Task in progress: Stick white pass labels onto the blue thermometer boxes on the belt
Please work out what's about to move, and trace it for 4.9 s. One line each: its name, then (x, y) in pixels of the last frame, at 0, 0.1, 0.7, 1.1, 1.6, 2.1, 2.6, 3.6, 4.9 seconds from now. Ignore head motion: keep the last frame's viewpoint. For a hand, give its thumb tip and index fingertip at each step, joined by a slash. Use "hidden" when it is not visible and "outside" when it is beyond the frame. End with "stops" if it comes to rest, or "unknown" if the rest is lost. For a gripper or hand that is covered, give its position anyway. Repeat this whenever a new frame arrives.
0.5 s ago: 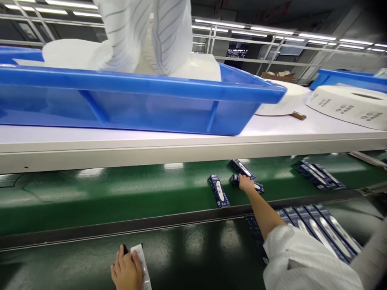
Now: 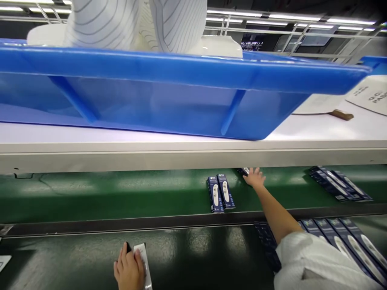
blue thermometer box: (215, 194) (215, 194) (202, 198) (208, 195) (233, 196) (236, 194) (236, 194) (235, 199) (236, 194)
blue thermometer box: (244, 172) (246, 176) (254, 195) stops
white label strip: (143, 264) (142, 262) (143, 277) (144, 281) (145, 285) (145, 284) (145, 287) outside outside
right hand: (243, 175)/(249, 170) (247, 178)/(251, 174) (190, 206)/(189, 196) (208, 196)/(202, 186) (234, 204)/(228, 196) stops

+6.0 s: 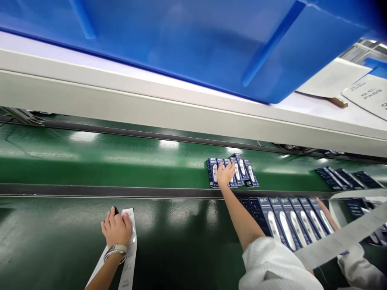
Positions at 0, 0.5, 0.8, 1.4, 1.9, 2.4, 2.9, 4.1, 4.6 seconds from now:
blue thermometer box: (213, 172) (213, 172) (213, 172) (213, 172) (143, 170) (139, 167) (142, 202) (125, 242) (125, 242)
blue thermometer box: (222, 171) (222, 171) (222, 171) (222, 171) (222, 171) (148, 166) (153, 207) (135, 268) (135, 268)
blue thermometer box: (230, 172) (230, 172) (230, 172) (230, 172) (162, 172) (158, 168) (166, 210) (135, 283) (135, 283)
blue thermometer box: (237, 172) (231, 172) (231, 172) (231, 172) (174, 176) (167, 170) (175, 208) (170, 256) (170, 256)
blue thermometer box: (243, 167) (243, 167) (243, 167) (187, 168) (181, 172) (176, 169) (189, 213) (186, 251) (186, 251)
blue thermometer box: (251, 172) (245, 171) (219, 173) (193, 172) (193, 172) (184, 169) (200, 215) (199, 249) (199, 249)
white label strip: (131, 240) (131, 224) (131, 236) (148, 216) (143, 214) (140, 215) (124, 268) outside outside
left hand: (127, 215)/(125, 215) (127, 218)/(126, 217) (126, 216)/(126, 217) (147, 188)/(146, 194) (144, 187)/(142, 193) (142, 186)/(139, 192) (136, 236)/(136, 239) (118, 272)/(120, 275) (126, 256)/(130, 254)
right hand: (222, 165)/(229, 162) (238, 160)/(244, 162) (217, 167)/(223, 169) (180, 155)/(183, 151) (161, 159)/(164, 152) unknown

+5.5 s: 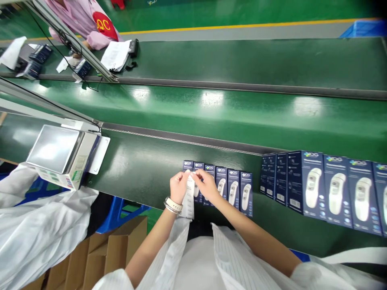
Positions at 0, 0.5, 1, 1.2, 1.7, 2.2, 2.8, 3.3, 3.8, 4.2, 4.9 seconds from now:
white label strip: (189, 194) (187, 189) (186, 191) (184, 193) (191, 194) (196, 195) (197, 193) (198, 196) (206, 203) (209, 203) (210, 197)
left hand: (188, 172)/(190, 180) (187, 162)/(190, 167) (182, 163)/(181, 174) (180, 166)/(178, 178) (193, 173)/(192, 169) (198, 170)/(199, 175) (196, 164)/(198, 172) (196, 171)/(196, 181) (209, 183)/(207, 176) (211, 178)/(208, 189) (210, 166)/(212, 171)
right hand: (193, 174)/(194, 179) (195, 167)/(193, 160) (193, 170)/(187, 164) (188, 165)/(188, 161) (196, 173)/(195, 170) (201, 170)/(202, 174) (208, 172)/(200, 166) (204, 166)/(201, 163) (212, 181)/(210, 180) (215, 181)/(216, 184) (220, 173)/(212, 167)

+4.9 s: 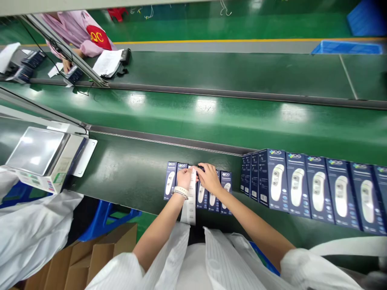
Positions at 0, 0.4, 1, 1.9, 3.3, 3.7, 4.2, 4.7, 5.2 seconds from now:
blue thermometer box: (226, 192) (226, 192) (226, 192) (226, 192) (226, 192) (226, 192) (226, 192) (226, 192) (206, 186)
white label strip: (191, 197) (188, 200) (200, 206) (204, 197) (213, 211) (214, 206) (213, 202) (209, 207) (198, 209)
left hand: (191, 166)/(194, 171) (187, 171)/(186, 181) (201, 183)/(200, 180) (203, 170)/(205, 176) (212, 186)/(209, 192) (216, 180)/(216, 186) (213, 173)/(215, 177) (204, 178)/(206, 184) (195, 185)/(192, 194)
right hand: (201, 173)/(194, 167) (194, 169)/(192, 165) (207, 182)/(204, 178) (213, 173)/(208, 167) (216, 188)/(214, 189) (223, 180)/(220, 180) (224, 179)/(217, 172) (215, 172)/(216, 169) (205, 186)/(214, 175)

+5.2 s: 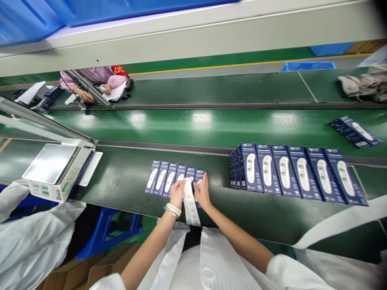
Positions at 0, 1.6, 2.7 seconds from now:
blue thermometer box: (199, 184) (192, 179) hidden
white label strip: (190, 201) (191, 198) (134, 215)
left hand: (186, 179)/(185, 189) (190, 171)/(192, 174) (130, 201)/(129, 214)
right hand: (197, 183)/(205, 173) (199, 179)/(194, 173) unknown

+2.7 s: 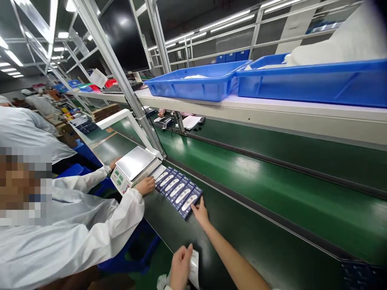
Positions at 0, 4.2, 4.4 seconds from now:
white label strip: (193, 267) hidden (152, 274)

